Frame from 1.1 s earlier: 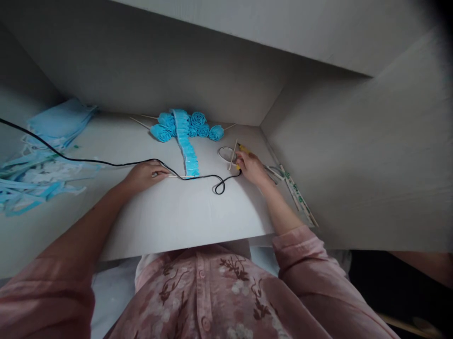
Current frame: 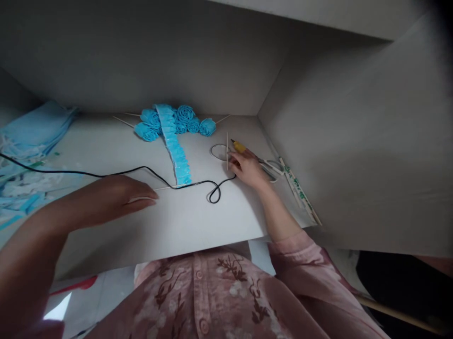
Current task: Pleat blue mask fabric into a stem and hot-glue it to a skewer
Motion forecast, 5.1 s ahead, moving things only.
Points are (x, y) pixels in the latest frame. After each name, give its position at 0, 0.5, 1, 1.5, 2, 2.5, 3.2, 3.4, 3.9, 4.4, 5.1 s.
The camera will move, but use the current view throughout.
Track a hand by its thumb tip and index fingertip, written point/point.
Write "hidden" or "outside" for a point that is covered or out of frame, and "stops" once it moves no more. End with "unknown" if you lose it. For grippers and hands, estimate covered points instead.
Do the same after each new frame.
thin white tape ring: (220, 152) (223, 152) (205, 138) (212, 163) (214, 164) (201, 146) (204, 155) stops
pale wooden stick: (227, 151) (222, 148) (224, 148) (215, 152) (216, 152) (214, 152) (216, 152) (222, 152) (219, 152) (278, 149) (283, 168)
left hand: (156, 203)/(156, 200) (219, 160)/(224, 160) (204, 149)/(204, 149) (208, 164)/(209, 163) (209, 165)/(213, 166) (196, 155)/(199, 153) (199, 160)/(202, 161) (200, 161)/(202, 162) (186, 151)/(192, 141) (160, 194)/(168, 192) (131, 192)/(135, 195)
right hand: (231, 165)/(225, 156) (228, 165)/(224, 163) (231, 160)/(226, 157) (220, 165)/(213, 157) (218, 168)/(215, 168) (210, 170)/(211, 166) (224, 164)/(220, 162) (232, 161)/(227, 158) (230, 162)/(226, 159) (292, 169)/(287, 160) (288, 181)/(285, 172)

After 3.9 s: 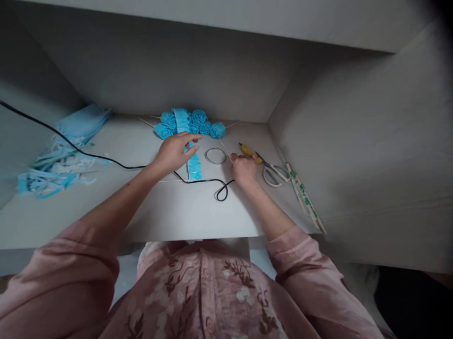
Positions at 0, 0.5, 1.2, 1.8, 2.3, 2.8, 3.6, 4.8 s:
pale wooden stick: (226, 152) (283, 152) (289, 172) hidden hidden hidden (291, 183) (291, 183)
white-handled scissors: (273, 171) (273, 171) (273, 171) (264, 164) (269, 170) stops
left hand: (197, 147)/(202, 140) (170, 181)/(177, 181) (146, 180)/(148, 184) (150, 186)/(152, 188) (152, 176)/(155, 178) (165, 176)/(168, 180) (161, 195)/(165, 195) (177, 174)/(179, 177)
right hand: (236, 163)/(233, 160) (297, 173)/(293, 164) (293, 185)/(290, 177) (263, 167)/(263, 156) (272, 164)/(271, 154) (271, 166)/(273, 156) (198, 182)/(199, 184) (207, 193)/(208, 196)

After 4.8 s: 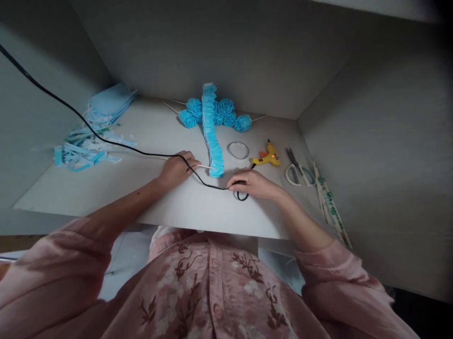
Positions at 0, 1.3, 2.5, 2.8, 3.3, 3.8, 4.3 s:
left hand: (197, 164)/(198, 167) (203, 192)/(214, 165) (196, 169)/(200, 172) stops
right hand: (228, 188)/(227, 191) (209, 121)/(212, 121) (229, 177)/(222, 172) (225, 172)/(216, 171) (225, 171)/(218, 170) (227, 174)/(217, 175) (219, 175)/(210, 171)

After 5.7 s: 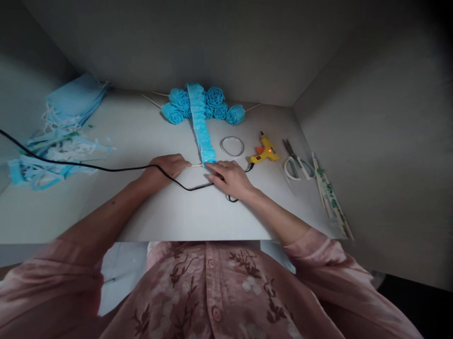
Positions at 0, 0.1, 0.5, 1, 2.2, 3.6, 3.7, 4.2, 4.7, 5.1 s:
thin wooden skewer: (192, 166) (192, 165) (192, 165) (190, 162) (185, 162) (184, 161) (184, 161) (184, 161) (184, 161) (182, 158)
left hand: (184, 166)/(190, 166) (184, 166)/(190, 166) (183, 165)/(188, 166) (179, 162)/(185, 164) (180, 159)/(181, 164) (179, 160)/(180, 165) (179, 159)/(181, 164) (179, 161)/(181, 163) (180, 160)/(182, 164) (177, 157)/(180, 161)
right hand: (209, 175)/(204, 164) (213, 170)/(207, 160) (224, 161)/(218, 153) (225, 161)/(218, 155) (225, 162)/(217, 156) stops

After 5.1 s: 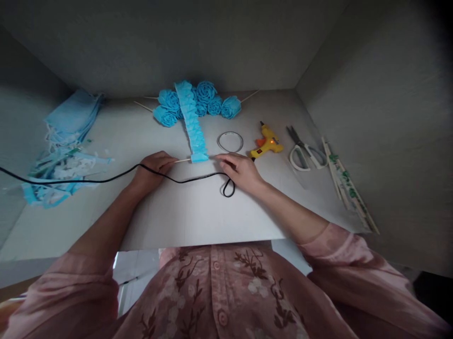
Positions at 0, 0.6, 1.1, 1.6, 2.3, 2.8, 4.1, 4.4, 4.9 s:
yellow hot glue gun: (268, 142) (268, 142) (268, 142) (268, 142) (268, 142) (266, 141) (229, 152) (226, 153) (225, 156)
thin wooden skewer: (179, 161) (182, 165) (182, 166) (183, 167) (182, 166) (184, 166) stops
left hand: (174, 161)/(178, 165) (177, 165)/(181, 166) stops
right hand: (221, 163)/(212, 159) (221, 163)/(211, 159) (219, 157)/(209, 154) (216, 159)/(207, 157) (235, 140)/(227, 133) (253, 154)/(262, 148) (226, 158)/(228, 167) (224, 158)/(229, 169) (221, 162)/(229, 169)

